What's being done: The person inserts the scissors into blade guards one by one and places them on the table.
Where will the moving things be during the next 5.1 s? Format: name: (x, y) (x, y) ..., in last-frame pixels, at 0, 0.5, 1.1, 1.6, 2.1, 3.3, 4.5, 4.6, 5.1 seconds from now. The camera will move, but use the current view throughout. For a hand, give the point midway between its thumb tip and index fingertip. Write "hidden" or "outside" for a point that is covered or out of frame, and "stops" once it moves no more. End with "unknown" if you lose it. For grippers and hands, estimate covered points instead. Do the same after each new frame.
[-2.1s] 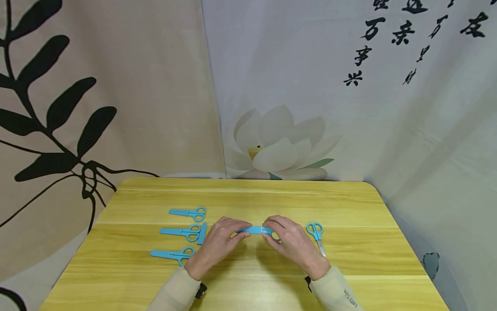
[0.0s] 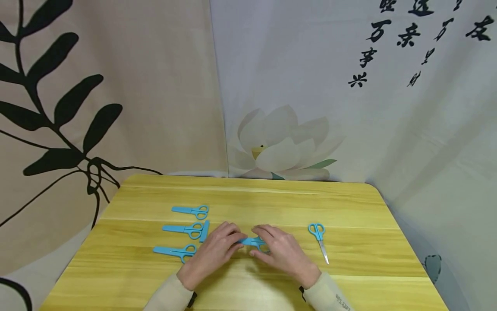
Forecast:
blue scissors in blade guard: (253, 242) (226, 248) (185, 261) (165, 269) (162, 272) (158, 266) stops
blue plastic blade guard: (205, 231) (205, 231) (205, 231) (205, 231) (205, 231) (205, 231) (225, 230) (227, 229) (225, 236)
left hand: (241, 243) (212, 249) (178, 260) (161, 266) (160, 269) (180, 245) (226, 247) (228, 246) (222, 238)
right hand: (247, 241) (261, 228) (265, 227) (264, 229) (264, 229) (275, 233) (295, 229) (296, 228) (301, 227)

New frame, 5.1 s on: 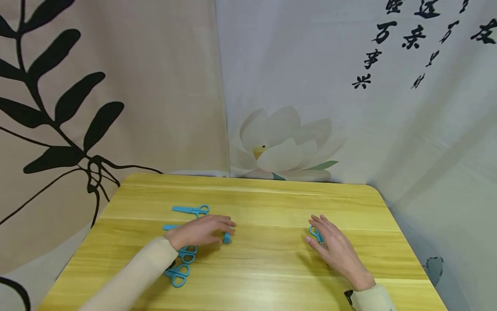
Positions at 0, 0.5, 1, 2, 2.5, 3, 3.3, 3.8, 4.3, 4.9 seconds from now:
blue plastic blade guard: (227, 237) (224, 237) (224, 240) (234, 236) (237, 241) (239, 246) (238, 245) (240, 244) (241, 243) (245, 241)
blue-handled scissors: (318, 236) (318, 236) (318, 236) (320, 237) (323, 240) (322, 242) (322, 242) (320, 243) (318, 242) (308, 237)
left hand: (223, 239) (221, 237) (222, 242) (232, 238) (236, 243) (236, 247) (237, 247) (238, 245) (240, 245) (243, 241)

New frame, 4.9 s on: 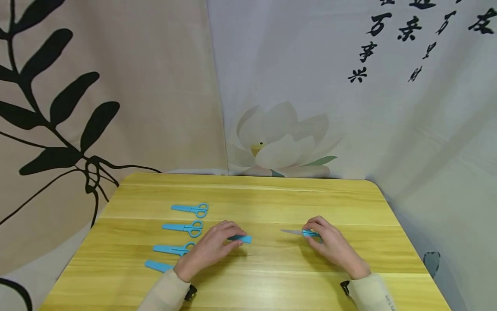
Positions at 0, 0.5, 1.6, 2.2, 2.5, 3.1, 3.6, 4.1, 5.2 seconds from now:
blue plastic blade guard: (242, 238) (245, 236) (247, 230) (247, 229) (247, 228) (251, 229) stops
blue-handled scissors: (304, 233) (293, 232) (281, 231) (279, 230) (278, 230) (278, 229) (275, 229) stops
left hand: (240, 239) (245, 237) (245, 231) (245, 230) (245, 230) (249, 231) stops
right hand: (299, 234) (288, 232) (276, 233) (275, 232) (273, 232) (272, 230) (268, 231) stops

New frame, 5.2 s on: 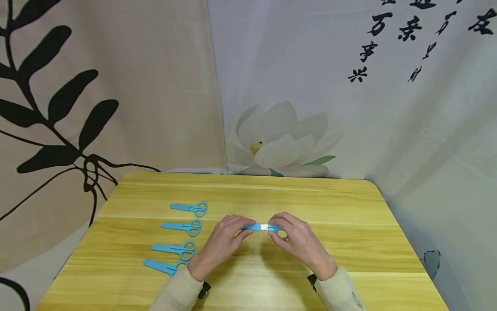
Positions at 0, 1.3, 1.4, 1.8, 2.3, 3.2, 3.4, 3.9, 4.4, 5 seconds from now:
blue-handled scissors: (271, 228) (270, 228) (270, 228) (270, 227) (270, 227) (268, 228) (268, 228) (266, 230) (264, 232) (262, 233)
right hand: (265, 230) (263, 230) (263, 230) (263, 230) (263, 230) (260, 230) (260, 231) (258, 232) (256, 233) (252, 234)

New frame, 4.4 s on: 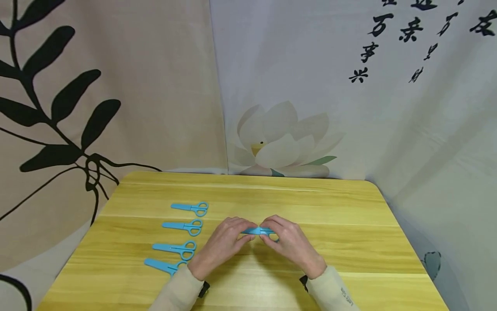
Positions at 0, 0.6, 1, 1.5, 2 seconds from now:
blue plastic blade guard: (251, 231) (250, 231) (246, 232) (224, 217) (223, 211)
blue-handled scissors: (264, 232) (262, 232) (258, 233) (237, 219) (234, 214)
left hand: (252, 233) (248, 233) (244, 233) (223, 218) (221, 211)
right hand: (256, 233) (253, 234) (250, 233) (269, 225) (276, 224)

